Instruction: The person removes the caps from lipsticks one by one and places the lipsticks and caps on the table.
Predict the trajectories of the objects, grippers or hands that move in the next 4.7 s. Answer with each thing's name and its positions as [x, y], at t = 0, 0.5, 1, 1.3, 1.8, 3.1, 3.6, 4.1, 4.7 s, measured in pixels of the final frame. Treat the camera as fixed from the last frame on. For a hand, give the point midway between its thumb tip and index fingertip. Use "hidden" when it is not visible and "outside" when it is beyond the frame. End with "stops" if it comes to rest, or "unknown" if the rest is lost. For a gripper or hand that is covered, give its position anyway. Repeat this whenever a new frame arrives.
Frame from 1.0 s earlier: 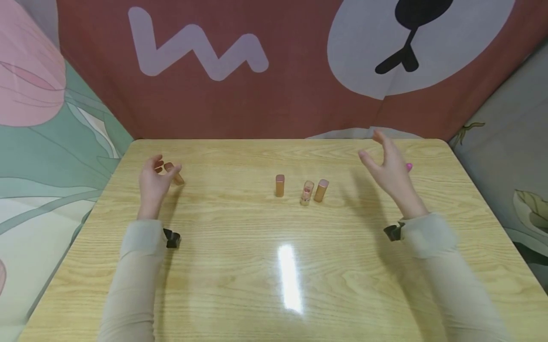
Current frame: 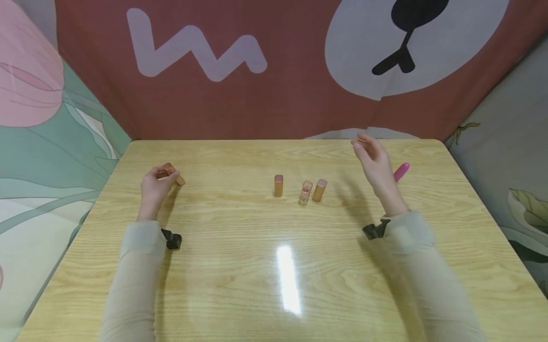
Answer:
rose-gold lipstick with red tip: [180, 181] [194, 183] [205, 184] [212, 186] [221, 188] [236, 195] [241, 196] [246, 195] [247, 197]
rose-gold lipstick cap: [171, 170] [183, 169] [198, 167] [205, 168] [216, 170] [242, 180] [247, 182] [253, 180] [255, 182]
left hand: [176, 171] [188, 167] [202, 166] [210, 167] [221, 170] [242, 186] [249, 188] [255, 187] [255, 190]
right hand: [360, 138] [348, 131] [322, 133] [303, 141] [282, 153] [254, 179] [254, 180] [257, 177] [259, 179]

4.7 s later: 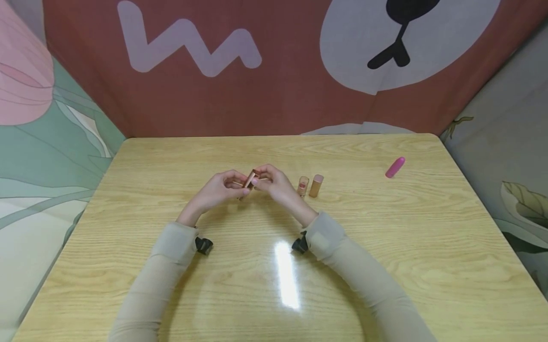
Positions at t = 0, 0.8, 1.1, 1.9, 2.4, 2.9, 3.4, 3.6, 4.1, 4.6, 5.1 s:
rose-gold lipstick with red tip: [243, 194] [245, 194] [246, 195] [245, 186] [239, 185] [231, 186] [222, 183] stops
rose-gold lipstick cap: [251, 179] [254, 179] [255, 178] [270, 164] [291, 155] [323, 149] [343, 153] [347, 157] [355, 163] [363, 169] [366, 172]
left hand: [252, 187] [254, 187] [255, 187] [249, 185] [242, 185] [234, 185] [225, 180] stops
right hand: [255, 176] [259, 176] [260, 175] [274, 160] [295, 150] [327, 145] [347, 148] [351, 153] [358, 159] [366, 165] [369, 170]

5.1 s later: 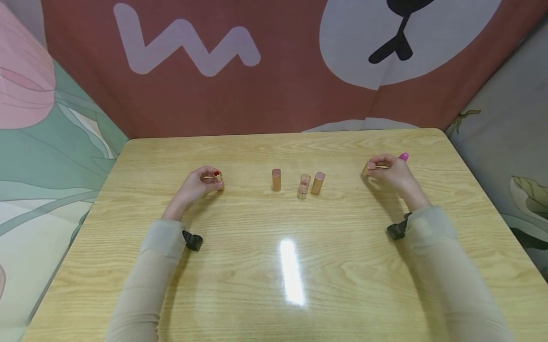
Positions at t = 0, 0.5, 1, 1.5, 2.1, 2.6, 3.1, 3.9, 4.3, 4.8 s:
left hand: [223, 180] [222, 180] [220, 175] [219, 163] [240, 161] [262, 166] [269, 169] [277, 173] stops
right hand: [371, 167] [370, 168] [370, 170] [370, 170] [368, 172] [366, 173] [366, 172] [366, 161] [362, 153] [345, 151]

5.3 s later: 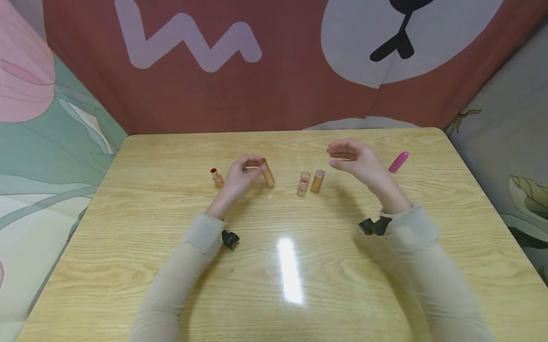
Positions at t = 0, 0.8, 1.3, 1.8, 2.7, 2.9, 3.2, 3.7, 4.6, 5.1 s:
rose-gold lipstick with dark tip: [271, 181] [268, 180] [268, 183] [270, 186] [274, 190] stops
rose-gold lipstick cap: [265, 167] [260, 165] [261, 167] [264, 169] [270, 172] stops
right hand: [332, 154] [295, 169] [282, 180] stops

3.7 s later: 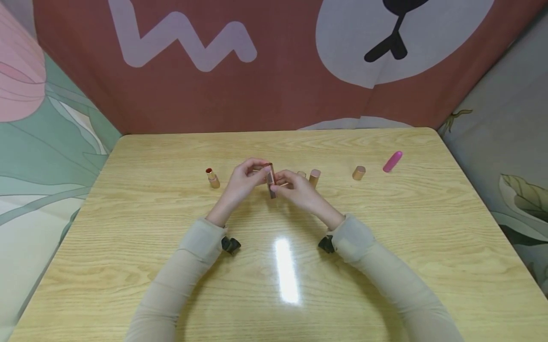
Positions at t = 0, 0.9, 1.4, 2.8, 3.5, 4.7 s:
rose-gold lipstick with dark tip: [272, 191] [273, 188] [273, 188] [273, 189] [274, 180] [319, 147]
rose-gold lipstick cap: [271, 173] [270, 170] [270, 170] [267, 164] [259, 161] [232, 152]
left hand: [272, 166] [272, 164] [272, 165] [269, 162] [261, 156] [233, 148]
right hand: [273, 183] [274, 181] [274, 180] [275, 186] [276, 182] [320, 148]

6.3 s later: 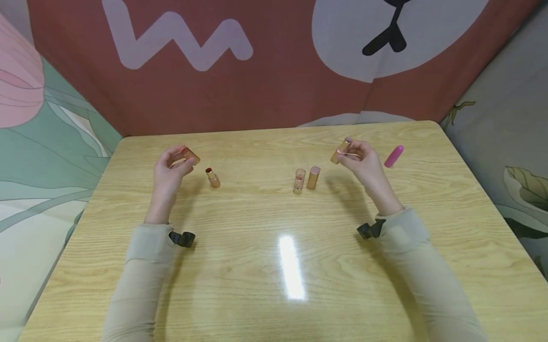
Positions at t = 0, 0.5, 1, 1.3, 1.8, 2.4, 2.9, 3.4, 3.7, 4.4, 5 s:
rose-gold lipstick with dark tip: [341, 151] [340, 157] [339, 161] [337, 164] [337, 170] [338, 171] stops
rose-gold lipstick cap: [191, 156] [189, 162] [190, 166] [192, 170] [195, 174] [196, 177] stops
left hand: [192, 153] [191, 159] [192, 164] [195, 168] [196, 171] [197, 173] [197, 175] stops
right hand: [345, 153] [343, 157] [343, 162] [343, 166] [341, 170] stops

